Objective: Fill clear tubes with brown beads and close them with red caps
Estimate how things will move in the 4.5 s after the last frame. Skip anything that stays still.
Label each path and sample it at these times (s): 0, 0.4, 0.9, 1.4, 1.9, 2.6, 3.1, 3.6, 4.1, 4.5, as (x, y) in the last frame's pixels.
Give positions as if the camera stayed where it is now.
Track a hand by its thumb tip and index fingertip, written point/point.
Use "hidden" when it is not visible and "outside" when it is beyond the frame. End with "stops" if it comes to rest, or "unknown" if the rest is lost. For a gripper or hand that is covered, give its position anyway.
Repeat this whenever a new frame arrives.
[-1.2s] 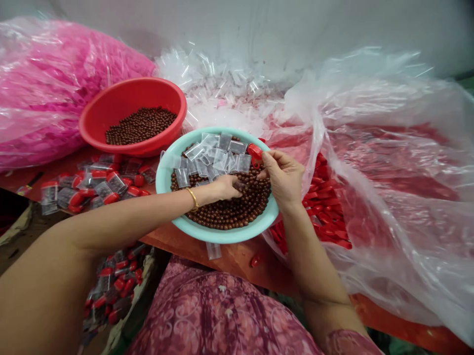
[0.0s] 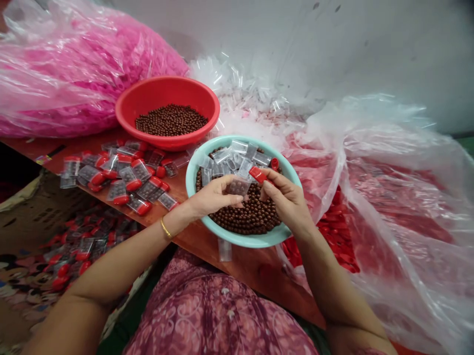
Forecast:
clear plastic tube: (238, 187) (235, 189) (237, 192) (236, 188) (237, 192) (238, 205) (236, 203) (240, 206) (236, 207) hidden
red cap: (258, 175) (255, 202) (265, 175) (267, 174) (247, 181) (248, 202) (246, 201) (252, 205) (246, 205) hidden
left hand: (247, 204)/(247, 188) (244, 202)/(243, 188) (241, 208)/(246, 193) (243, 205)/(246, 191) (246, 203)/(249, 190) (241, 216)/(236, 213) (240, 215)/(233, 210) (240, 222)/(232, 217) (236, 214)/(233, 213) unknown
right hand: (265, 181)/(256, 171) (261, 204)/(262, 204) (255, 185)/(255, 186) (258, 182)/(256, 180) (253, 189)/(241, 176) (253, 215)/(244, 191) (252, 212)/(243, 183) (260, 161)/(230, 160) (261, 156)/(227, 158) (284, 174)/(273, 169)

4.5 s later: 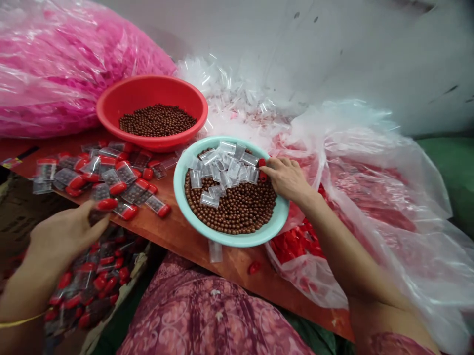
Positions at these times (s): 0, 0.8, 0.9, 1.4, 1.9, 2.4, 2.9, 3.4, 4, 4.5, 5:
clear plastic tube: (210, 199) (223, 207) (224, 206) (226, 198) (222, 207) (236, 210) (243, 201) (251, 191) (230, 208) (246, 192) (239, 196)
red cap: (261, 165) (255, 178) (257, 178) (258, 176) (259, 175) (259, 174) (260, 175) (266, 169) (263, 171) (268, 168) (279, 178)
right hand: (271, 174)/(261, 169) (265, 176)/(263, 180) (266, 176)/(264, 179) (266, 175)/(264, 179) (268, 174)/(264, 176) (268, 175)/(263, 175) (268, 174)/(263, 177) (271, 173)/(266, 171) (271, 175)/(267, 174) (275, 174)/(269, 172) (265, 185)/(266, 183)

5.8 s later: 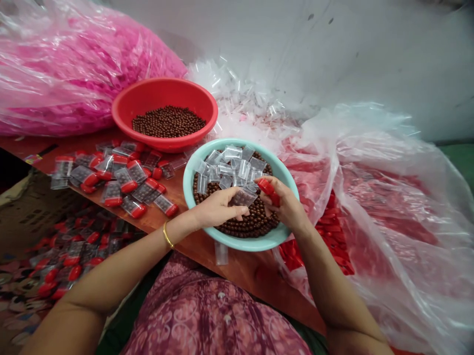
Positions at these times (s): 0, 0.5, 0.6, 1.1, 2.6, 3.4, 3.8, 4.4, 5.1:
clear plastic tube: (245, 197) (243, 198) (242, 198) (244, 208) (151, 201) hidden hidden hidden hidden
red cap: (267, 187) (251, 188) (250, 189) (255, 205) hidden hidden hidden hidden hidden
clear plastic tube: hidden hidden hidden hidden hidden (240, 202) (248, 194) (258, 195) (252, 195)
handful of red caps: hidden hidden hidden hidden hidden (373, 205) (284, 160) (283, 191) (261, 203)
red cap: hidden hidden hidden hidden hidden (376, 200) (273, 154) (290, 161) (296, 168)
left hand: (247, 210)/(248, 204) (248, 209)/(245, 206) (249, 209)/(244, 207) (254, 224)/(245, 218) (160, 201)/(161, 192) (235, 208)/(231, 208) (255, 203)/(251, 202) (257, 208)/(260, 201) (259, 207)/(261, 204)
right hand: (268, 182)/(254, 183) (257, 193)/(244, 182) (254, 195)/(243, 183) (257, 192)/(246, 198) (305, 217)/(308, 211) (342, 200)/(340, 198) (270, 162)/(268, 162) (278, 163)/(276, 152) (290, 168)/(281, 166)

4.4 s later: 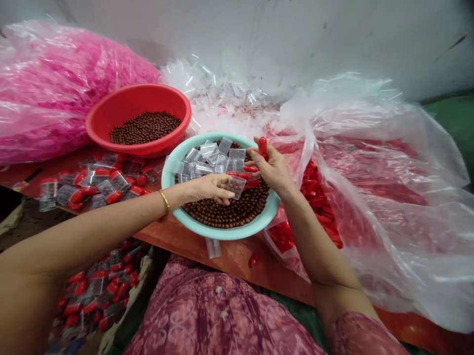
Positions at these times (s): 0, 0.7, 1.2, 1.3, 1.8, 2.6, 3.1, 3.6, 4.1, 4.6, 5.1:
clear plastic tube: (236, 185) (234, 187) (221, 185) (218, 186) (216, 188) (214, 189) (210, 186) (204, 181) (212, 191) (212, 191) (215, 198)
handful of red caps: (250, 177) (229, 193) (229, 193) (229, 193) hidden hidden hidden hidden hidden hidden hidden
red cap: (262, 147) (266, 154) (254, 163) (244, 167) (228, 176) (233, 169) (227, 169) (215, 174) (231, 167) (217, 184) (220, 195)
left hand: (235, 198)/(241, 191) (241, 198)/(244, 194) (226, 195)/(230, 187) (224, 195)/(225, 189) (222, 197)/(224, 192) (222, 202)/(222, 194) (220, 198)/(220, 189) (216, 191)/(216, 183) (223, 200)/(221, 194) (220, 202)/(219, 196) (215, 210)/(218, 206)
right hand: (249, 151)/(249, 141) (259, 154)/(254, 154) (255, 162)/(249, 170) (249, 167)/(242, 175) (222, 189)/(223, 179) (232, 173)/(227, 178) (218, 172)/(218, 174) (239, 179)/(211, 178) (230, 178)/(234, 170) (225, 194)/(212, 174) (226, 203)/(205, 185)

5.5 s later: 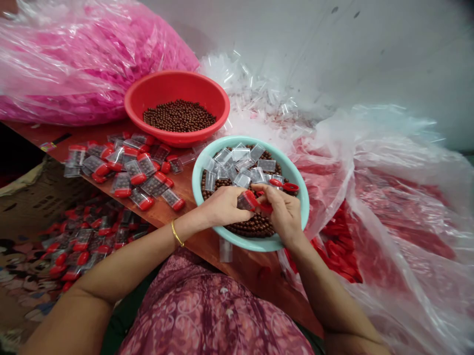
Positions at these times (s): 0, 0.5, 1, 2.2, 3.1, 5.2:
clear plastic tube: (244, 201) (191, 190) (140, 180) hidden hidden hidden
red cap: (252, 200) (195, 186) (144, 174) hidden hidden hidden
clear plastic tube: hidden hidden hidden (251, 188) (265, 197) (249, 200)
red cap: hidden hidden (245, 214) (286, 187) (301, 185) (259, 193)
left hand: (249, 213)/(244, 210) (244, 225)/(241, 223) (154, 180)/(145, 181) (245, 193)/(245, 195) (268, 208)/(268, 206) (255, 211)/(250, 205)
right hand: (266, 188)/(247, 190) (242, 186)/(225, 163) (254, 209)/(247, 210) (279, 193)/(281, 195) (289, 190)/(291, 192) (263, 201)/(253, 183)

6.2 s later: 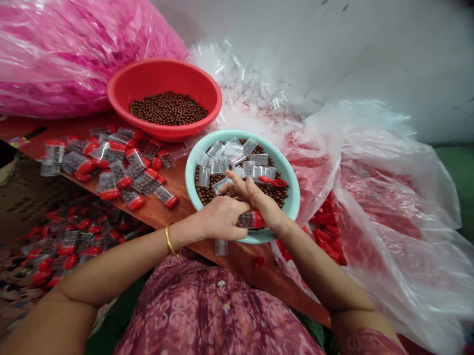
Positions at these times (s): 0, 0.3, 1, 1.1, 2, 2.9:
clear plastic tube: (246, 219) (221, 204) hidden hidden hidden hidden
red cap: (258, 219) (237, 198) hidden hidden hidden hidden
clear plastic tube: hidden hidden (229, 186) (230, 186) (259, 182) (248, 186)
red cap: hidden hidden (257, 180) (258, 176) (280, 166) (267, 180)
left hand: (244, 228)/(243, 223) (234, 212)/(226, 206) (227, 192)/(216, 189) (232, 191)/(222, 186) (260, 191)/(260, 184) (255, 200)/(252, 190)
right hand: (246, 175)/(221, 173) (277, 162)/(248, 174) (260, 185)/(258, 183) (261, 183)/(258, 182) (276, 170)/(269, 166) (255, 191)/(258, 187)

